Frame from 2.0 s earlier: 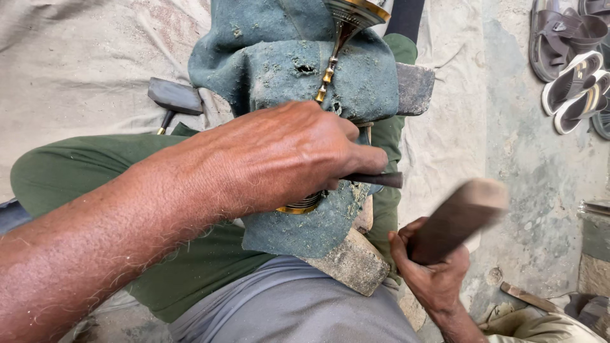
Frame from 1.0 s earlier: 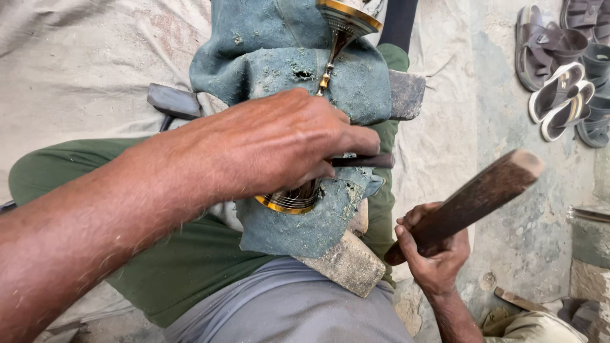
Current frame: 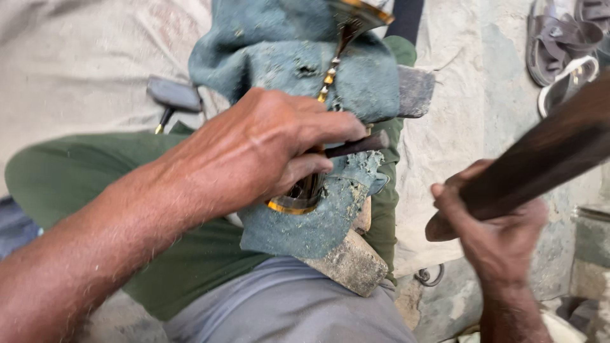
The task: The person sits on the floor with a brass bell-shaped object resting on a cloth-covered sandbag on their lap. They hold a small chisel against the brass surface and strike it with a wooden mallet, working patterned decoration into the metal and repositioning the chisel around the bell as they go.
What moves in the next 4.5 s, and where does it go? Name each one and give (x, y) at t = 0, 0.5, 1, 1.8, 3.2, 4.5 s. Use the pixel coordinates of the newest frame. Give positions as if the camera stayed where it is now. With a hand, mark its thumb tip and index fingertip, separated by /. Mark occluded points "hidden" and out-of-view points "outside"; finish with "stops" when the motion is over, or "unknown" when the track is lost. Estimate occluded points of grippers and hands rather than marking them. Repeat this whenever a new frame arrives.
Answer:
small dark metal chisel: (351, 148) (321, 123) (299, 117) (367, 194) (283, 165) (338, 156)
dark wooden mallet stick: (524, 171) (499, 71) (397, 80) (410, 201) (495, 167) (509, 120)
left hand: (328, 172)/(361, 135) (317, 155)/(320, 107) (308, 151)/(294, 113) (349, 180)/(361, 184) (304, 182)/(286, 156) (328, 184)/(334, 151)
right hand: (442, 186)/(457, 179) (456, 134)/(485, 72) (439, 121)/(428, 54) (388, 201)/(401, 192) (415, 202)/(424, 193) (454, 176)/(463, 167)

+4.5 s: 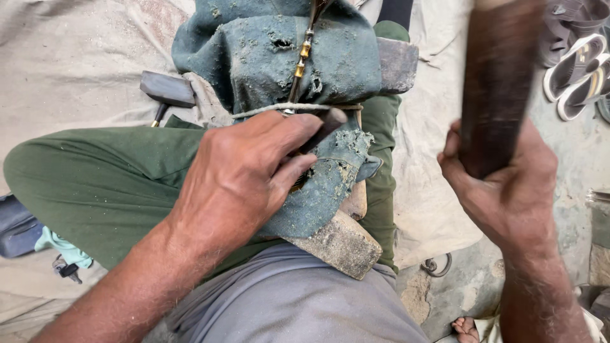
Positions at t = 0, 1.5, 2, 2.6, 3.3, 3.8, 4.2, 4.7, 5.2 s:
small dark metal chisel: (320, 133) (346, 177) (353, 161) (356, 181) (333, 141) (273, 129) (300, 125) (343, 139) (349, 170)
dark wooden mallet stick: (498, 91) (417, 204) (418, 183) (399, 191) (416, 148) (409, 87) (442, 53) (486, 120) (444, 193)
left hand: (313, 163)/(315, 128) (325, 173)/(352, 173) (329, 154)/(352, 154) (333, 162)/(347, 175) (313, 168)/(333, 132) (292, 149)/(271, 117) (306, 153)/(295, 113) (323, 163)/(336, 132) (320, 171)/(344, 162)
right hand: (445, 153)/(453, 143) (391, 192)/(402, 189) (390, 187)/(403, 182) (385, 177)/(397, 173) (417, 170)/(423, 161) (438, 108)/(452, 101) (439, 117)/(437, 97) (416, 174)/(424, 157) (394, 204)/(404, 197)

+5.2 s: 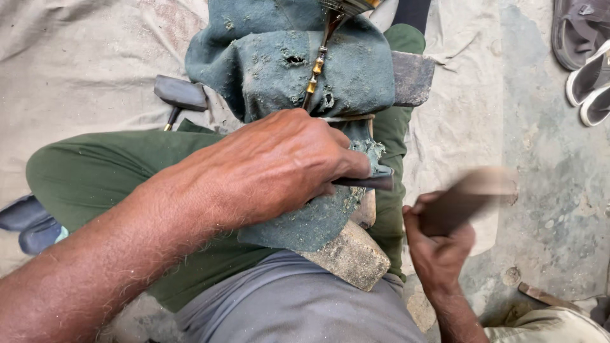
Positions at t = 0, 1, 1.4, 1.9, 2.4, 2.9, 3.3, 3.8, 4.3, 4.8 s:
small dark metal chisel: (360, 182) (362, 174) (349, 147) (278, 121) (273, 124) (316, 126) (338, 131) (358, 143) (349, 135) (311, 105)
dark wooden mallet stick: (457, 203) (441, 196) (425, 151) (544, 63) (422, 31) (459, 48) (439, 107) (479, 180) (508, 131) (458, 62)
left hand: (331, 182)/(356, 174) (332, 166)/(360, 166) (328, 171)/(349, 135) (303, 145)/(279, 104) (300, 146)/(272, 115) (320, 154)/(311, 115) (327, 162)/(335, 123) (339, 172)/(366, 135) (328, 164)/(370, 120) (314, 143)/(307, 103)
right hand: (405, 212)/(415, 205) (399, 201)/(411, 194) (421, 178)/(435, 163) (449, 130)/(471, 111) (439, 57)/(447, 8) (445, 100)/(449, 71) (433, 149)/(445, 131) (413, 193)/(428, 179) (428, 176)/(446, 159) (464, 122)/(471, 107)

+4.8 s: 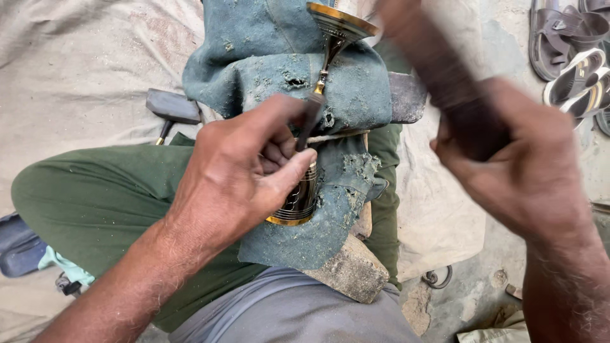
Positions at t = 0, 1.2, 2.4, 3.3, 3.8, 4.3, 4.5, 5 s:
small dark metal chisel: (308, 124) (260, 124) (302, 129) (323, 146) (329, 160) (339, 173) (339, 176) (340, 188)
dark wooden mallet stick: (446, 81) (496, 57) (436, 45) (502, 75) (453, 123) (442, 158) (432, 165) (497, 188)
left hand: (311, 161)/(304, 122) (287, 150)/(265, 128) (309, 165)/(295, 120) (319, 176)/(317, 137) (318, 186)/(325, 149) (318, 198)/(333, 163) (318, 200)/(338, 163) (320, 213)/(343, 182)
right hand: (454, 138)/(460, 123) (449, 115)/(465, 106) (447, 111)/(447, 88) (445, 151)/(450, 127) (442, 161)/(442, 147) (435, 183)/(441, 173) (435, 189)/(444, 174) (433, 196)/(448, 184)

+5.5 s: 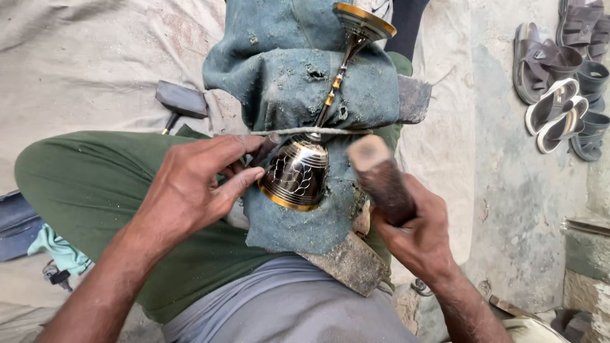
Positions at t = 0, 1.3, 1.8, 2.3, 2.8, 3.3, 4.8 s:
small dark metal chisel: (261, 154) (350, 136) (352, 142) (346, 143) (330, 141) (311, 141) (297, 157)
dark wooden mallet stick: (383, 183) (466, 164) (483, 153) (491, 126) (429, 140) (417, 108) (399, 131)
left hand: (262, 174)/(266, 141) (334, 165)/(355, 122) (338, 170)/(360, 128) (331, 170)/(347, 128) (323, 169)/(328, 124) (315, 168)/(309, 128) (307, 174)/(288, 146)
right hand: (378, 211)/(380, 193) (420, 216)/(445, 176) (431, 204)/(462, 149) (439, 198)/(454, 147) (450, 173)/(452, 142) (447, 149)/(436, 102) (445, 143)/(428, 83)

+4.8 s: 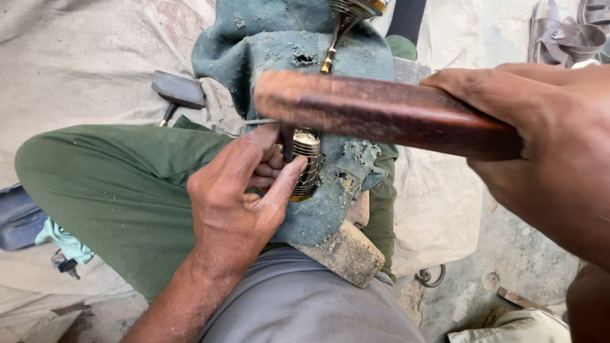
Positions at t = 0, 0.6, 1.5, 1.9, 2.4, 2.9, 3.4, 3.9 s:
small dark metal chisel: (288, 145) (271, 155) (243, 141) (279, 172) (251, 138) (273, 104) (302, 108) (321, 111)
dark wooden mallet stick: (396, 114) (493, 58) (351, 119) (319, 130) (420, 130) (450, 66) (460, 30) (439, 87)
engraved brass bell-shaped goblet: (307, 138) (307, 138) (305, 120) (320, 84) (315, 98) stops
left hand: (300, 162)/(278, 133) (294, 168)/(265, 140) (252, 159)/(238, 126) (271, 187)/(268, 163) (276, 165)/(259, 139) (298, 135)/(276, 110) (312, 144)/(295, 99) (320, 145)/(315, 99)
right hand: (445, 127)/(425, 61) (464, 83)/(477, 30) (373, 181)/(365, 144) (337, 196)/(323, 151) (376, 171)/(391, 148) (434, 143)/(451, 80) (436, 86)/(428, 27) (461, 143)/(463, 85)

